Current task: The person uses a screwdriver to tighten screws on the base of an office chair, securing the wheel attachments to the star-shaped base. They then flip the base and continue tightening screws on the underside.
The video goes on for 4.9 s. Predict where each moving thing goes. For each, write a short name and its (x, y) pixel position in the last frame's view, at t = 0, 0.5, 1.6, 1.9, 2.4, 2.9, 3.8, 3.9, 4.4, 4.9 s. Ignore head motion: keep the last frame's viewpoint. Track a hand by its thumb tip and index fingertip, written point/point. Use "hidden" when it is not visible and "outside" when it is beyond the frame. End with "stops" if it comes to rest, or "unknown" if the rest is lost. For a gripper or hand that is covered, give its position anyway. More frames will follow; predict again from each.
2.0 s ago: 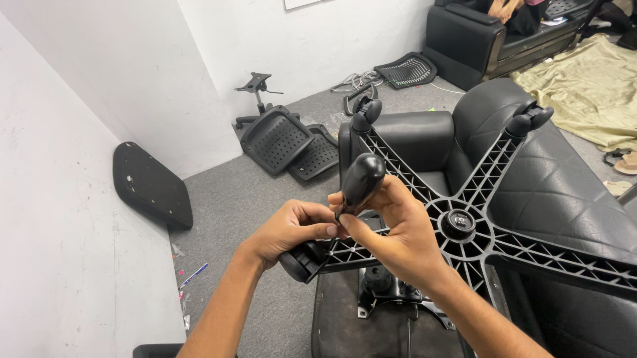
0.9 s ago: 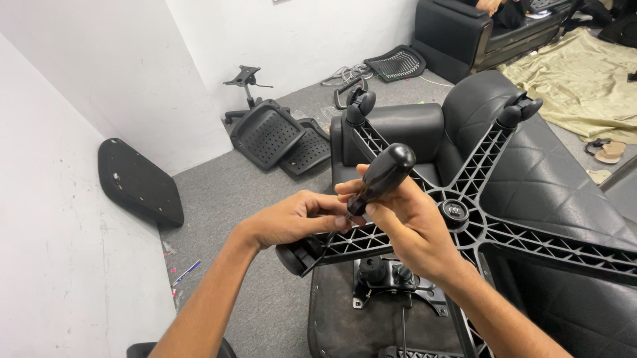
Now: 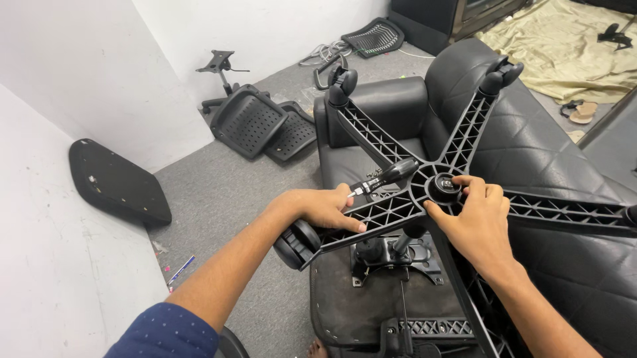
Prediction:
black-handled screwdriver: (366, 186) (372, 196) (356, 187) (360, 186) (343, 209) (335, 215) (323, 223) (322, 219) (331, 211) (336, 213)
star-shaped chair base with casters and seat mechanism: (443, 189) (434, 197) (417, 186) (422, 188) (430, 198) stops
left hand: (362, 231)/(344, 200) (370, 230)/(351, 203) (363, 207)/(332, 217) (360, 201)/(354, 217) (331, 224)/(332, 243) (320, 258)/(317, 259) (314, 236)/(304, 240) (312, 229)/(305, 231) (320, 220)/(314, 218) (320, 219)/(316, 216)
right hand: (431, 208)/(461, 182) (422, 212)/(454, 184) (413, 198)/(432, 223) (426, 214)/(437, 226) (444, 287)/(438, 293) (359, 287)/(361, 288) (334, 273)/(353, 276) (331, 270)/(352, 277) (328, 267)/(353, 273) (334, 264)/(339, 265)

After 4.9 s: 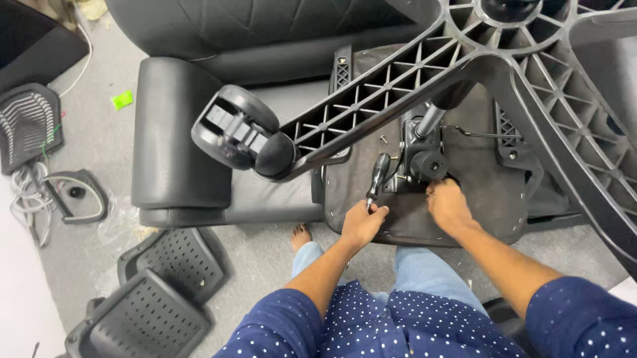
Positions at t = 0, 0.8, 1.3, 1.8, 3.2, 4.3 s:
black-handled screwdriver: (374, 189) (364, 157) (374, 147) (387, 126) (328, 216) (245, 200)
small handful of metal screws: (388, 149) (388, 149) (388, 149) (410, 159) (356, 212) (310, 190)
left hand: (385, 210)/(374, 215) (372, 173)/(363, 173) (385, 154)/(372, 143) (398, 143)/(384, 129) (347, 218)/(339, 218) (251, 196)/(257, 209)
right hand: (431, 197)/(430, 190) (396, 185)/(392, 177) (400, 185)/(398, 172) (405, 178)/(404, 170) (357, 199)/(349, 202) (309, 184)/(307, 183)

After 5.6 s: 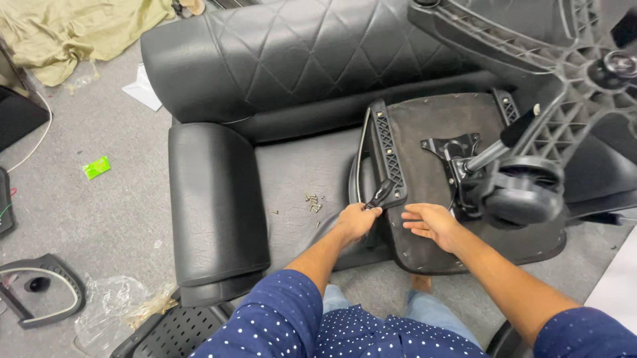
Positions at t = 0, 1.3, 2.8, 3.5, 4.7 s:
black-handled screwdriver: (374, 201) (451, 193) hidden hidden outside
star-shaped chair base with casters and seat mechanism: (609, 75) (531, 77) (519, 108) (445, 189) outside
left hand: (379, 210)/(371, 219) (450, 157)/(451, 161) (433, 171)/(439, 175) (404, 221)/(407, 222) outside
right hand: (411, 207)/(407, 210) (481, 143)/(456, 154) (587, 103)/(558, 106) (569, 194)/(523, 193) outside

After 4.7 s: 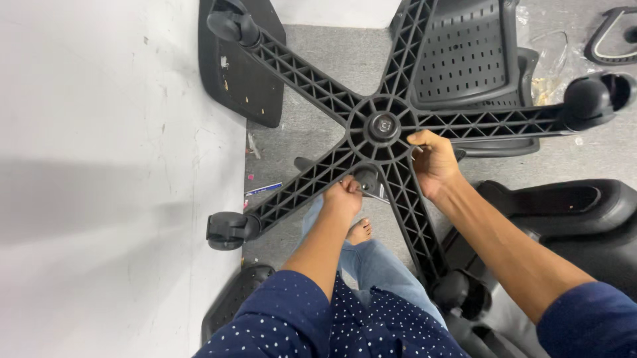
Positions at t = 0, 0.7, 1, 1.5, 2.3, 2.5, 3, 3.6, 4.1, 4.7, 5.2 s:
black-handled screwdriver: (356, 190) (278, 163) (245, 178) (254, 187) (344, 141) (350, 153) (380, 216) (379, 351) outside outside outside
star-shaped chair base with casters and seat mechanism: (382, 128) (330, 103) (312, 114) (313, 81) stops
left hand: (325, 179)/(340, 180) (264, 153)/(272, 153) (241, 169)/(256, 160) (255, 179)/(256, 188) (344, 151)/(345, 150) (348, 165)/(350, 162) (371, 219)/(377, 219) (366, 339)/(379, 340) (388, 356)/outside outside outside
right hand: (414, 137)/(407, 132) (335, 102)/(332, 103) (319, 118)/(318, 119) (318, 122)/(316, 130) (372, 129)/(366, 137) (369, 148)/(368, 152) (382, 213)/(393, 220) outside outside outside outside

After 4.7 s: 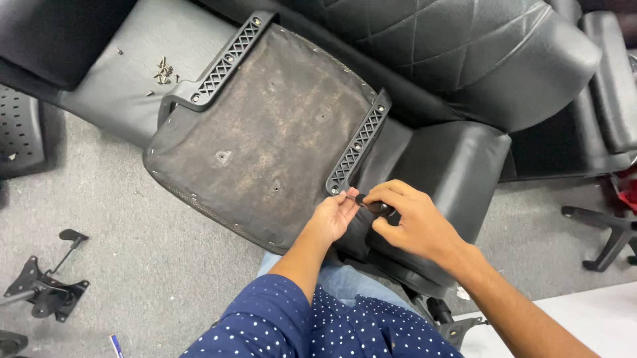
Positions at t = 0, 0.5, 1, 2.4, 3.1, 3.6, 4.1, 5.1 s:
black-handled screwdriver: (366, 201) (369, 187) (367, 175) (355, 161) (350, 151) (357, 144) (354, 148) (350, 155)
left hand: (342, 193)/(349, 191) (340, 185)/(345, 181) (334, 181)/(340, 177) (354, 178)/(360, 166) (351, 172)/(347, 156) (308, 179)/(309, 176) (341, 181)/(342, 167) (348, 183)/(353, 163)
right hand: (378, 220)/(367, 201) (390, 203)/(375, 185) (368, 189)/(372, 173) (359, 174)/(358, 161) (345, 164)/(341, 144) (347, 148)/(350, 129) (342, 150)/(346, 132) (344, 168)/(342, 143)

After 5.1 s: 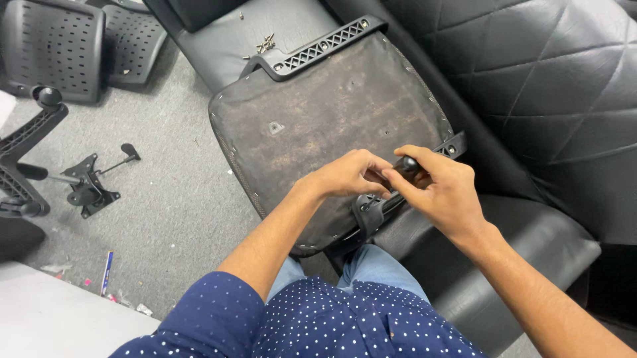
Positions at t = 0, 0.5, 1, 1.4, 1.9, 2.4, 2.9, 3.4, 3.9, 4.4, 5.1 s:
black-handled screwdriver: (400, 169) (401, 168) (406, 172) (404, 166) (407, 171) (402, 179) (414, 174) (422, 170) (399, 167) (401, 162) (404, 169)
left hand: (385, 196)/(399, 181) (387, 190)/(398, 181) (389, 194)/(393, 187) (389, 188)/(398, 176) (389, 191)/(397, 182) (386, 193)/(398, 185) (397, 192)/(406, 180) (406, 196)/(405, 177) (388, 183)/(401, 171) (383, 184)/(400, 163) (392, 190)/(405, 168)
right hand: (389, 173)/(399, 150) (393, 173)/(403, 148) (393, 178)/(402, 151) (397, 176)/(402, 142) (396, 179)/(408, 157) (388, 181)/(404, 161) (405, 181)/(419, 155) (418, 178)/(423, 145) (400, 168)/(405, 145) (403, 163)/(409, 145) (409, 169)/(413, 153)

